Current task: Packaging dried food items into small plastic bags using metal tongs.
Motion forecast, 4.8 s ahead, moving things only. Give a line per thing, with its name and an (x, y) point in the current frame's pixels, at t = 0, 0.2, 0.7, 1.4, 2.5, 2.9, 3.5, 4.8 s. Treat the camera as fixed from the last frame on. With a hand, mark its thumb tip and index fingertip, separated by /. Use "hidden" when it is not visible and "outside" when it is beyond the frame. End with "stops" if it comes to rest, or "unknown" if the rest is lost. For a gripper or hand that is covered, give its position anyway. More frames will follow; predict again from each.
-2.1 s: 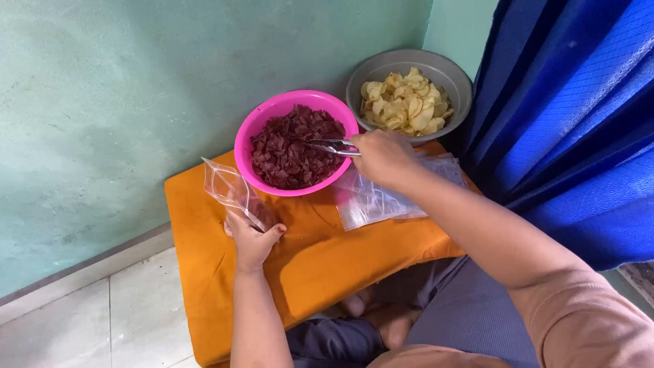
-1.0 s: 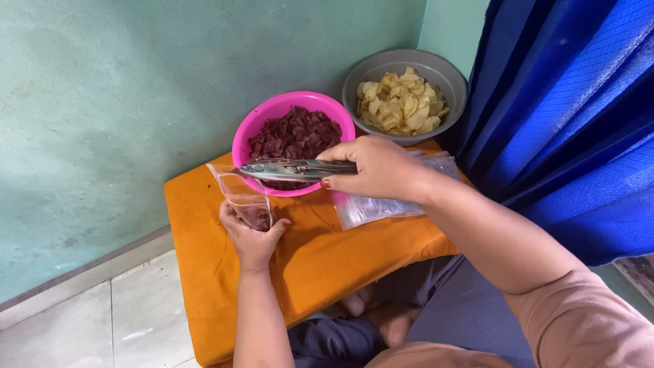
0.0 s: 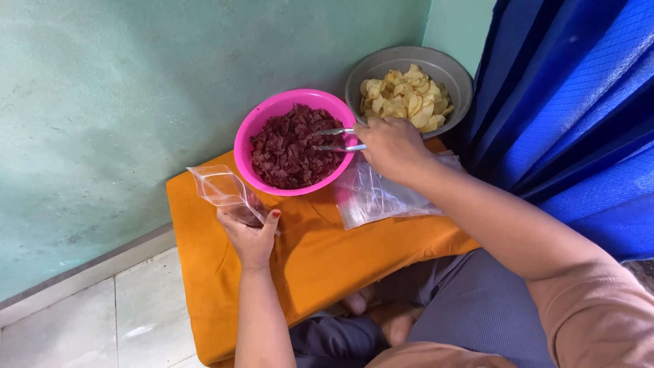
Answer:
metal tongs: (344, 140) (341, 140) (337, 140) (335, 142) (345, 139) (315, 139) (295, 172) (340, 171)
left hand: (284, 211)/(223, 201) (285, 209)/(221, 201) (285, 210)/(222, 201) (285, 210)/(223, 201) (286, 209)/(224, 201) (290, 211)/(226, 200) (289, 211)/(227, 200) (270, 210)/(244, 197)
right hand: (367, 147)/(362, 133) (360, 144)/(353, 131) (351, 135)/(340, 128) (348, 137)/(339, 131) (360, 149)/(358, 141) (342, 163)/(333, 139) (322, 193)/(311, 161) (351, 186)/(354, 160)

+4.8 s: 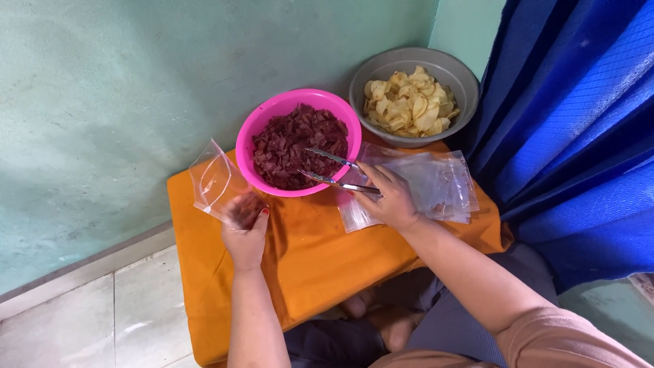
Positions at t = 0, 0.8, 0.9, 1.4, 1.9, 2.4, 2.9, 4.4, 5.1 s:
metal tongs: (341, 174) (338, 178) (332, 177) (339, 146) (333, 145) (337, 141) (335, 143) (334, 161) (336, 159)
right hand: (352, 189)/(355, 163) (350, 190)/(352, 165) (349, 189)/(350, 164) (360, 144)/(349, 134) (349, 138)/(336, 132) (356, 136)/(344, 131) (354, 137)/(341, 131) (358, 156)/(343, 147) (361, 158)/(349, 153)

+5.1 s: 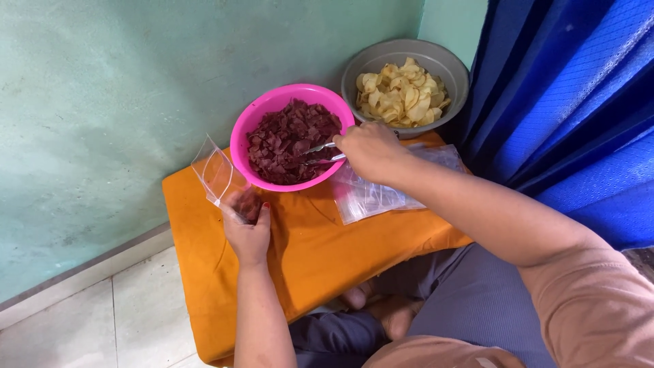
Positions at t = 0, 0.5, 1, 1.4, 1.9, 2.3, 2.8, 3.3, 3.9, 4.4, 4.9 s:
metal tongs: (332, 151) (332, 147) (333, 155) (329, 158) (330, 141) (288, 138) (285, 133) (296, 146) (342, 159) (339, 160) (342, 155)
small clear zip bag with purple chips: (225, 183) (225, 183) (225, 184) (225, 183) (234, 182) (237, 182) (237, 181) (246, 182) (191, 189) (207, 178) (243, 176)
left hand: (271, 204)/(242, 192) (272, 204)/(242, 192) (272, 204)/(242, 192) (273, 205)/(245, 192) (275, 206)/(250, 195) (272, 207)/(251, 199) (272, 209)/(249, 200) (248, 208)/(231, 195) (235, 204)/(217, 205) (257, 198)/(224, 191) (252, 197)/(232, 192)
right hand: (357, 150)/(344, 146) (354, 157)/(350, 144) (359, 159)/(358, 155) (352, 161)/(350, 156) (362, 149)/(345, 139) (324, 131)/(308, 119) (308, 122)/(290, 118) (326, 143)/(306, 126) (357, 174)/(359, 149) (356, 173)/(356, 148) (357, 168)/(358, 143)

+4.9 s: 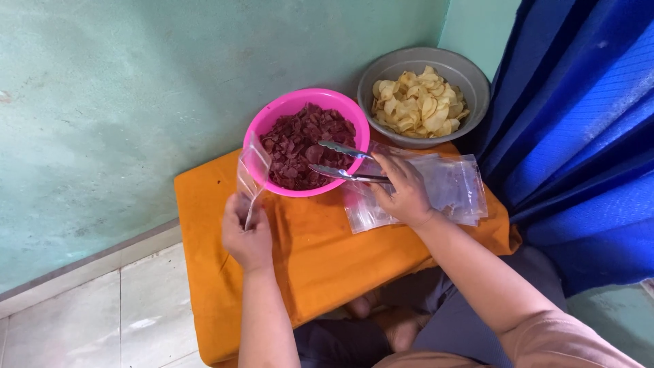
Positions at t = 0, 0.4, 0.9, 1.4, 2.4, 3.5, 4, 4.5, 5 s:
metal tongs: (353, 164) (357, 158) (362, 155) (361, 153) (336, 164) (343, 145) (345, 146) (348, 144) (349, 142)
small clear zip bag with purple chips: (251, 180) (260, 178) (255, 177) (255, 177) (255, 177) (229, 181) (226, 182) (228, 181) (232, 178)
left hand: (260, 201)/(241, 195) (264, 216)/(237, 193) (252, 219)/(228, 193) (253, 220)/(230, 195) (255, 220)/(231, 195) (268, 207)/(234, 194) stops
right hand: (367, 178)/(370, 152) (373, 172)/(372, 168) (353, 155)/(369, 159) (351, 156)/(367, 155) (342, 174)/(336, 165) (367, 140)/(354, 133) (367, 140)/(355, 134) (375, 140)/(361, 135) (378, 141)/(369, 141)

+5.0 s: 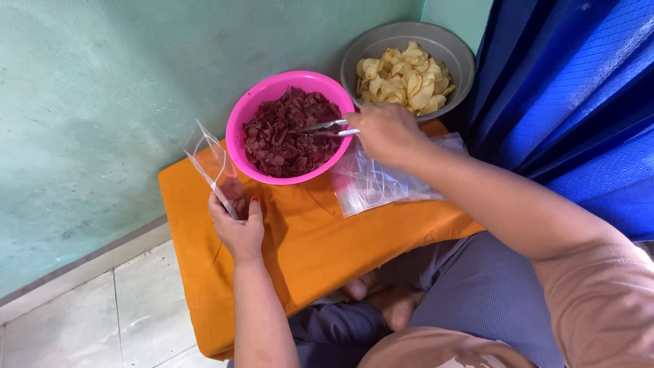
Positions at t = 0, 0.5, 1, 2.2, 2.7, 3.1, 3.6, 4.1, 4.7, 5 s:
metal tongs: (335, 128) (330, 120) (297, 107) (325, 128) (324, 128) (329, 124) (304, 104) (274, 126) (345, 139) (348, 141)
small clear zip bag with purple chips: (217, 172) (231, 171) (232, 171) (218, 179) (214, 177) (219, 172) (233, 170) (232, 170) (208, 182) (207, 185)
right hand: (365, 125)/(356, 126) (362, 129)/(348, 111) (329, 88)/(308, 79) (354, 123)/(338, 114) (346, 120)/(333, 118) (355, 121)/(346, 118) (348, 100)/(328, 87) (304, 113)/(280, 105) (353, 159)/(362, 126) (355, 163)/(363, 132)

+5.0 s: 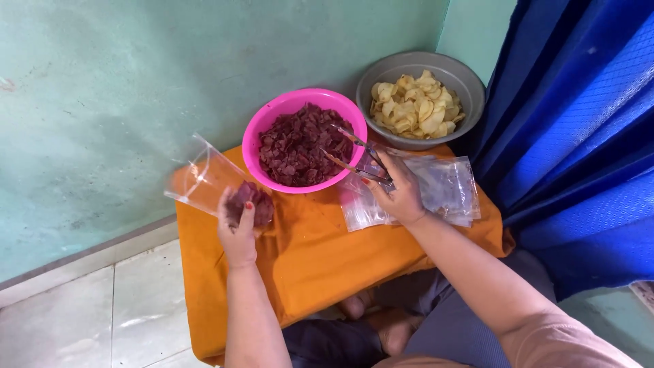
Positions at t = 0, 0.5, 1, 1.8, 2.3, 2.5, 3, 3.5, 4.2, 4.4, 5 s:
metal tongs: (359, 155) (360, 154) (360, 157) (364, 152) (363, 154) (367, 154) (343, 150) (326, 140) (331, 142) (334, 146) (337, 148)
small clear zip bag with purple chips: (220, 186) (237, 191) (247, 194) (232, 186) (223, 186) (236, 184) (255, 178) stops
left hand: (254, 203)/(231, 188) (280, 219)/(253, 189) (298, 226)/(275, 198) (276, 208)/(247, 196) (269, 205)/(240, 186) (280, 211)/(255, 198) (255, 212)/(232, 190) (259, 211)/(236, 192) stops
right hand: (364, 177)/(375, 149) (364, 176)/(377, 147) (364, 177)/(376, 149) (367, 175)/(380, 147) (365, 177)/(379, 147) (367, 174)/(381, 145) (370, 164)/(364, 140) (350, 135)/(337, 130) (357, 146)/(346, 138) (359, 163)/(350, 149) (362, 166)/(356, 146)

